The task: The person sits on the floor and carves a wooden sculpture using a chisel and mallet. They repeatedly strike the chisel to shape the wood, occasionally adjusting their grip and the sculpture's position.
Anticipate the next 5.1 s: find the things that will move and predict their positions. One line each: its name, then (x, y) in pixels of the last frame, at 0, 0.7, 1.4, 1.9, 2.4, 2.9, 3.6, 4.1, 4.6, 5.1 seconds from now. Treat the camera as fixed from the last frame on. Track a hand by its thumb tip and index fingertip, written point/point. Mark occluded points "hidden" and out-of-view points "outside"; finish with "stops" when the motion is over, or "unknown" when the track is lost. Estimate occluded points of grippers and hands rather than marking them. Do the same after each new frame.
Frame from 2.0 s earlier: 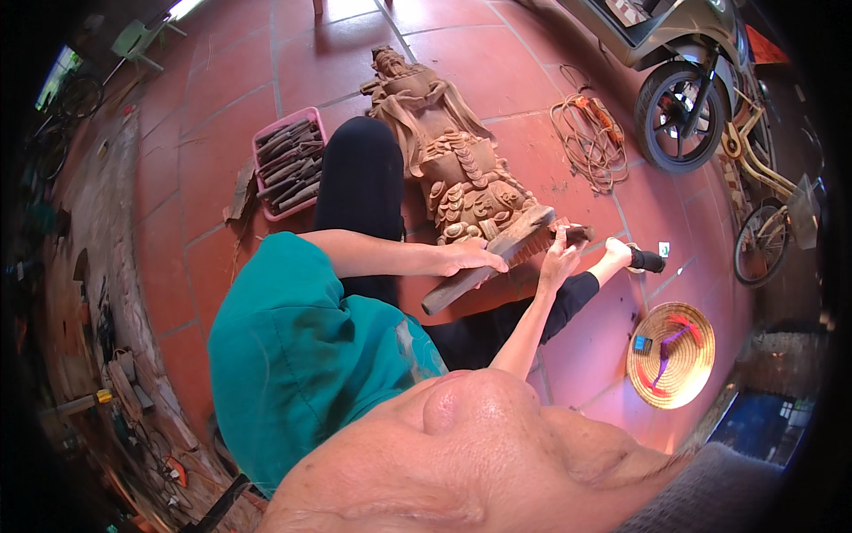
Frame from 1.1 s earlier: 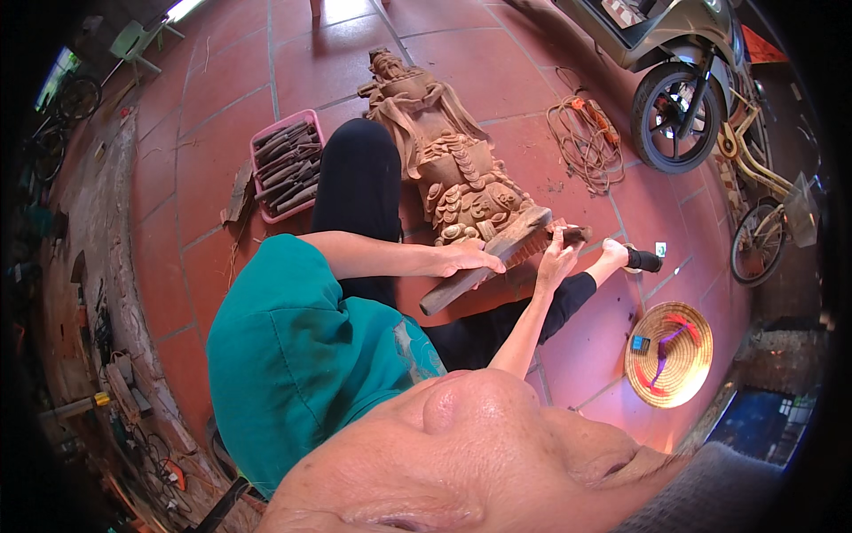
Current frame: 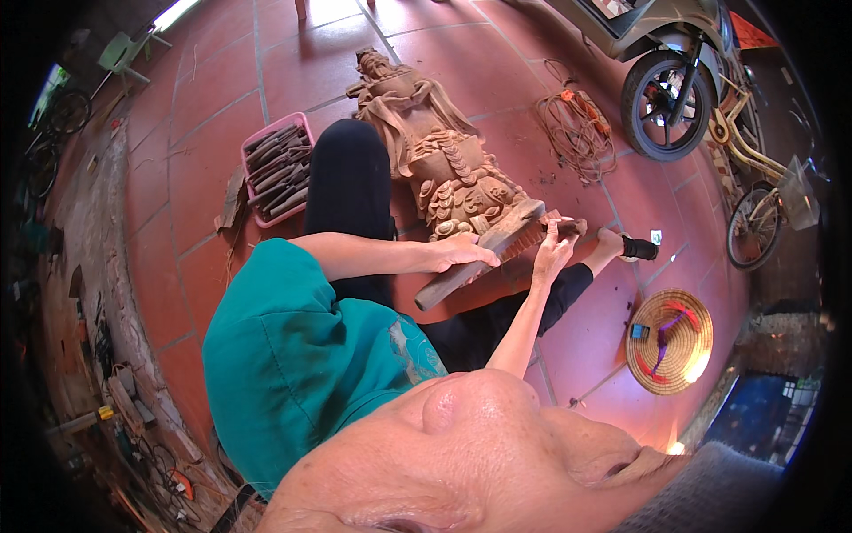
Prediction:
long wooden mallet: (481, 255) (486, 223) (408, 89) (443, 126) (470, 170) (472, 176) (473, 181) (473, 184) (454, 190) (464, 194)
wood-handled chisel: (564, 227) (564, 227) (564, 224) (562, 226) (562, 229) (563, 227) (564, 227) (563, 229) (572, 242) (560, 223)
left hand: (499, 263)/(488, 257) (507, 219)/(502, 229) (419, 65)/(435, 76) (464, 115)/(465, 120) (494, 167)/(485, 170) (494, 172)/(484, 176) (497, 178)/(486, 180) (490, 181)/(485, 188) (483, 184)/(477, 182) (488, 201)/(480, 192)

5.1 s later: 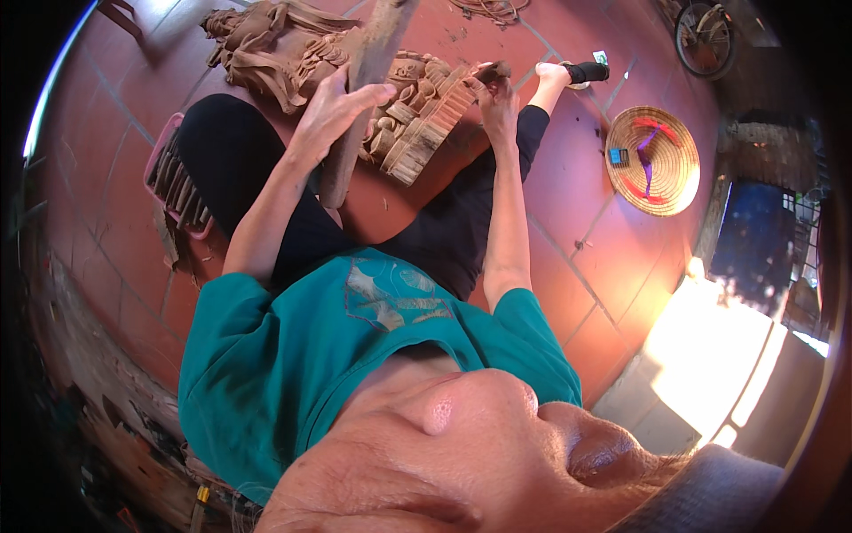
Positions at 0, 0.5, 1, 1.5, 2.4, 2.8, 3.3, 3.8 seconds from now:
long wooden mallet: (362, 93) (424, 109) (426, 108) (440, 100) (432, 109) (425, 101) (430, 97) (432, 101)
left hand: (391, 88)/(380, 82) (435, 135)/(413, 98) (446, 132)/(415, 102) (453, 133)/(423, 103) (447, 138)/(418, 102) (435, 127)/(412, 101) (442, 129)/(416, 92) (443, 131)/(417, 93)

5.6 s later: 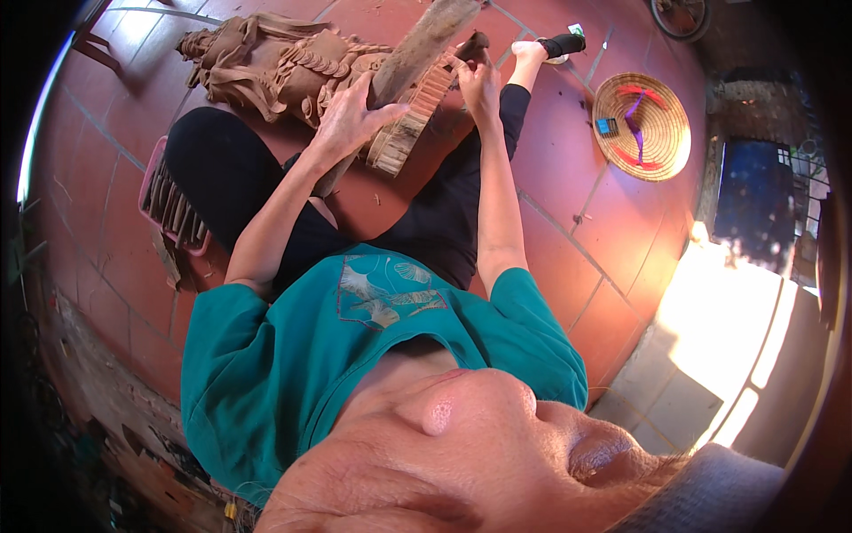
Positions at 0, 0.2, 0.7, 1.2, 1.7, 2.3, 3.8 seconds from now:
long wooden mallet: (391, 85) (395, 77) (389, 55) (404, 57) (384, 48) stops
wood-handled chisel: (467, 51) (463, 46) (458, 41) (461, 51) (473, 41) (455, 36) (461, 41)
left hand: (407, 108)/(376, 76) (413, 104)/(383, 78) (436, 55)/(405, 33) (429, 65)/(415, 41) (421, 47)/(407, 38) (423, 45)/(403, 28) (428, 46)/(404, 29)
right hand: (447, 57)/(463, 51) (442, 50)/(459, 46) (441, 51)/(457, 47) (440, 50)/(454, 46) (453, 43)/(459, 43) (437, 42)/(452, 44) (443, 47)/(456, 44)

